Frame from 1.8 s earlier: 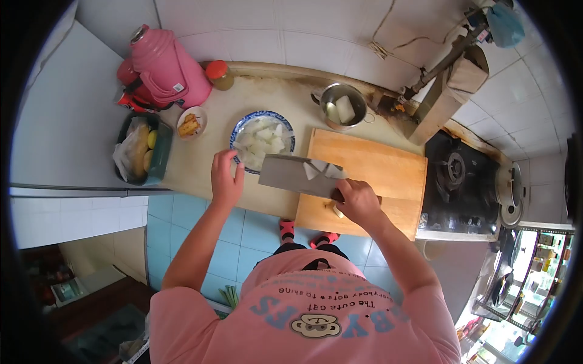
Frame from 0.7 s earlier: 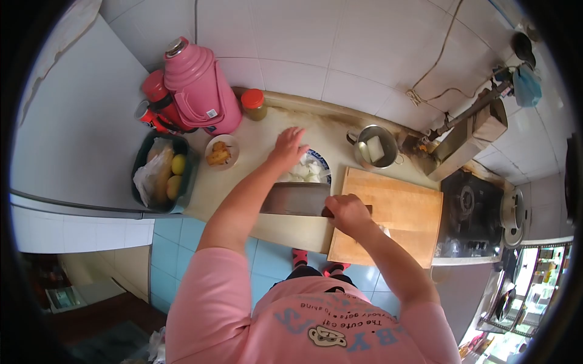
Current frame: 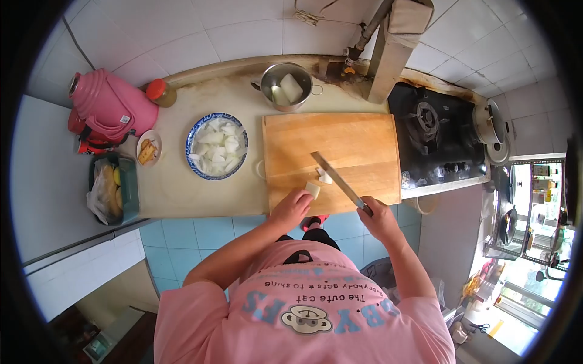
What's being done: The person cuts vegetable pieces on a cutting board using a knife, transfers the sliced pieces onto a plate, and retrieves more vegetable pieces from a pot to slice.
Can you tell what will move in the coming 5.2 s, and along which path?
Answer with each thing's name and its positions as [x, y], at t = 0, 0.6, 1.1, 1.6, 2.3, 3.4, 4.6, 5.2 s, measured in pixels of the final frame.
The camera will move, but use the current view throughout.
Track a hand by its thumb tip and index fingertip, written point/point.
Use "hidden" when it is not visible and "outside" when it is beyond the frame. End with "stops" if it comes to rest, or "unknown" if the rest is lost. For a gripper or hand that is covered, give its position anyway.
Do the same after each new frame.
metal cleaver: [339, 181] [328, 193] [314, 183] [313, 187] [311, 186] [308, 186] [329, 176] [325, 175]
left hand: [310, 208]/[312, 199] [314, 201]/[316, 190] [313, 201]/[315, 193] [313, 201]/[316, 193] [310, 201]/[313, 193] [311, 201]/[312, 194] [318, 192]/[320, 181] [312, 205]/[317, 200]
right hand: [360, 211]/[363, 201] [355, 216]/[355, 207] [340, 204]/[340, 196] [343, 208]/[344, 200] [342, 208]/[343, 201] [337, 207]/[340, 203] [350, 200]/[355, 198] [349, 199]/[352, 194]

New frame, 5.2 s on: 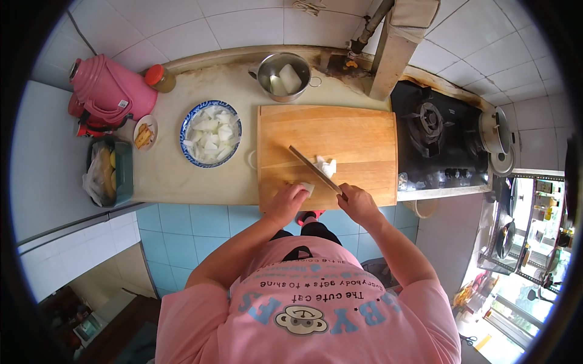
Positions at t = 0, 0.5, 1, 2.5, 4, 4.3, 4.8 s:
metal cleaver: [316, 170] [314, 176] [299, 169] [300, 167] [306, 169] [305, 162] [309, 167]
left hand: [301, 199]/[307, 195] [308, 187]/[312, 183] stops
right hand: [339, 197]/[343, 191] [343, 200]/[346, 195] [330, 192]/[333, 188] [322, 192]/[328, 189] [326, 198]/[333, 198] [321, 191]/[328, 191] [329, 199]/[336, 199]

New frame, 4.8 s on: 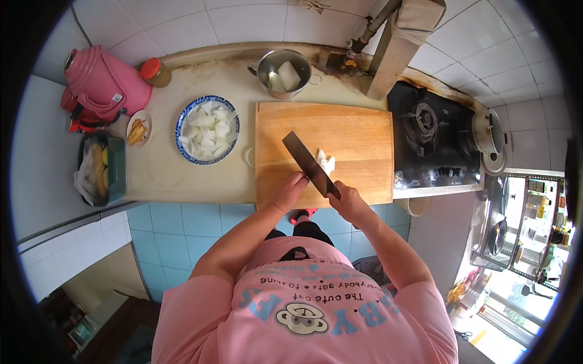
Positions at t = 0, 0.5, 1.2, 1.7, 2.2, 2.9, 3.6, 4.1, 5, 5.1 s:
metal cleaver: [310, 164] [308, 161] [317, 159] [255, 171] [193, 157] [228, 161] [359, 174] [340, 178] [270, 160] [242, 153]
thin white vegetable slices: hidden hidden [312, 175] [265, 169] [216, 149] hidden hidden hidden hidden hidden
pile of white vegetable slices: [326, 162] [326, 162] [326, 162] [326, 162] [326, 162] [326, 162] [320, 169] [319, 170] [257, 146] [230, 138]
left hand: [303, 185]/[307, 181] [303, 185]/[306, 180] [289, 183]/[294, 176] [225, 176]/[230, 168] [194, 163]/[201, 162] [175, 117]/[179, 112] [317, 192]/[302, 168] [322, 188]/[307, 161] [252, 163]/[240, 139] [224, 155]/[213, 132]
right hand: [330, 196]/[337, 196] [326, 193]/[332, 193] [334, 194]/[341, 190] [291, 184]/[289, 174] [222, 163]/[216, 152] [275, 183]/[272, 173] [371, 198]/[371, 201] [354, 201]/[357, 205] [289, 188]/[294, 189] [260, 177]/[267, 179]

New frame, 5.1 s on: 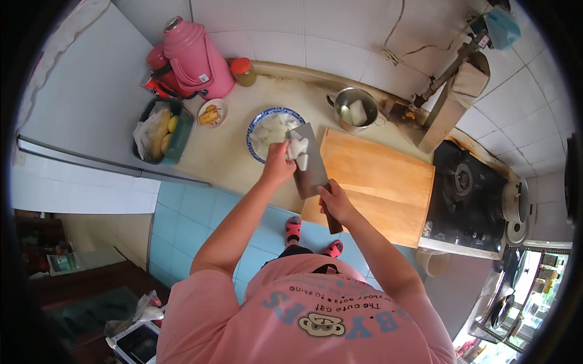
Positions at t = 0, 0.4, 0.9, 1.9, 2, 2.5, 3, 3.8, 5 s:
metal cleaver: [309, 163] [280, 144] [285, 148] [382, 207] [384, 209] [387, 204] [396, 211] [364, 203] [350, 189]
pile of white vegetable slices: [298, 149] [275, 132] hidden hidden hidden hidden hidden hidden hidden
large white vegetable chunk: [358, 112] [358, 112] [358, 112] hidden hidden [361, 110] [351, 199] stops
left hand: [290, 161]/[287, 139] [278, 140]/[271, 122] [276, 132]/[276, 120] [360, 111]/[361, 112] [357, 112]/[361, 113] [355, 109]/[360, 97] [347, 196]/[358, 190] [347, 206]/[351, 201] [346, 205]/[351, 200]
right hand: [318, 187]/[322, 191] [283, 165]/[289, 172] [287, 173]/[293, 180] [363, 239]/[365, 246] [365, 240]/[367, 247] [370, 237]/[373, 238] [389, 245]/[393, 246] [378, 236]/[383, 230] [365, 217]/[371, 214]

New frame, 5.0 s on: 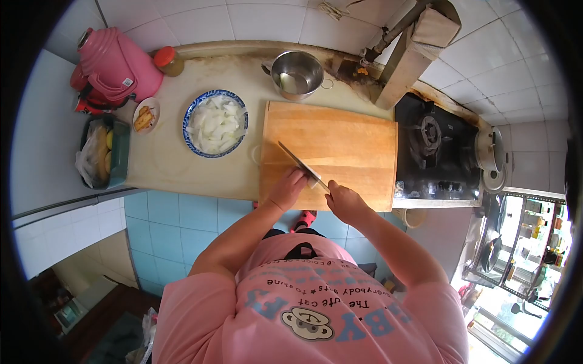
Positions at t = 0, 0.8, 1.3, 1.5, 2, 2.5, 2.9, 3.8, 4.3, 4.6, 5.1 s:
metal cleaver: [304, 167] [370, 171] [378, 181] [375, 181] [373, 189] [354, 184] [333, 174] [314, 163] [304, 162] [310, 163] [301, 159]
large white vegetable chunk: [310, 177] [319, 167] [318, 144] [306, 88] [299, 84] stops
left hand: [303, 184]/[308, 178] [320, 168]/[330, 161] [318, 148]/[326, 135] [311, 95]/[314, 77] [309, 176]/[322, 158] [306, 181]/[303, 169] [309, 187]/[316, 172] [308, 187]/[313, 174] stops
right hand: [327, 195]/[333, 190] [366, 212]/[374, 212] [374, 221]/[380, 217] [372, 221]/[379, 215] [370, 229]/[377, 230] [360, 221]/[367, 211] [355, 198]/[357, 189] [343, 187]/[344, 180] [332, 186]/[334, 179] [337, 188]/[339, 180] [327, 183]/[330, 177]

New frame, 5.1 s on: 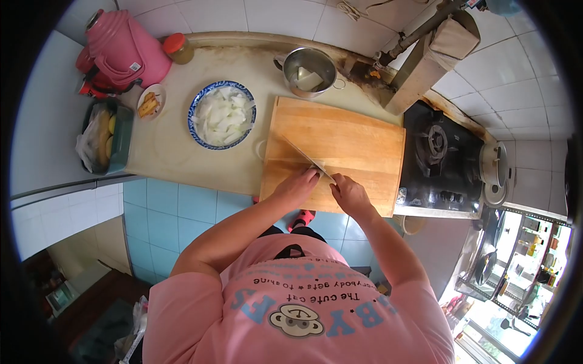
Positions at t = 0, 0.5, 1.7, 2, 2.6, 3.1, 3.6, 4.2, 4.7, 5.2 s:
metal cleaver: [307, 158] [314, 165] [312, 162] [314, 169] [312, 166] [307, 165] [312, 172] [310, 166] [304, 167] [311, 173]
right hand: [332, 185]/[335, 178] [338, 192]/[341, 185] [334, 190]/[337, 184] [339, 196]/[343, 189] [335, 194]/[340, 188] [330, 192]/[334, 187] [337, 199]/[342, 195] [333, 195]/[339, 193] [326, 193]/[334, 192] [334, 201]/[341, 198]

